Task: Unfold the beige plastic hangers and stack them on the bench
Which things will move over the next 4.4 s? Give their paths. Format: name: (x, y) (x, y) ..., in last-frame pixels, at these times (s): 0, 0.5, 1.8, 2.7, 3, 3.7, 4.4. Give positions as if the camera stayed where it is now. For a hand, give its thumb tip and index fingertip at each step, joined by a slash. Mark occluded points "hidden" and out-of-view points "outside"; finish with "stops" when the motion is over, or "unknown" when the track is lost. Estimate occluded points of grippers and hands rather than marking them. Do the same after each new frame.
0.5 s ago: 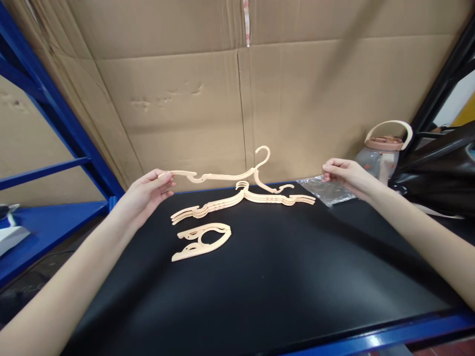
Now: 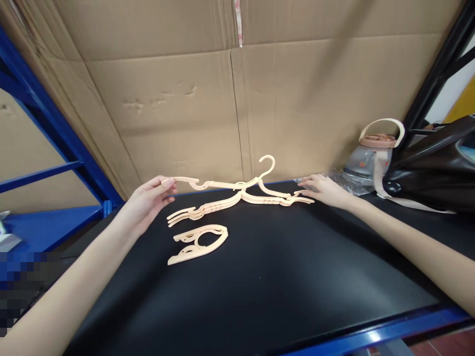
beige folding plastic hanger: (258, 180) (249, 141) (268, 216) (268, 226) (264, 226) (266, 233) (255, 226)
left hand: (177, 182)/(172, 185) (171, 176)/(170, 178) (199, 185)/(203, 191) (241, 233)/(237, 242) (246, 253)/(247, 251) (242, 255)/(242, 251) (230, 208)/(227, 216)

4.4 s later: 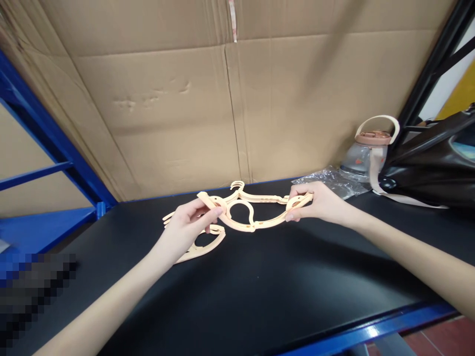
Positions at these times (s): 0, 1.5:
left hand: (226, 208)/(224, 216) (246, 253)/(252, 207)
right hand: (285, 220)/(294, 213) (269, 244)/(257, 238)

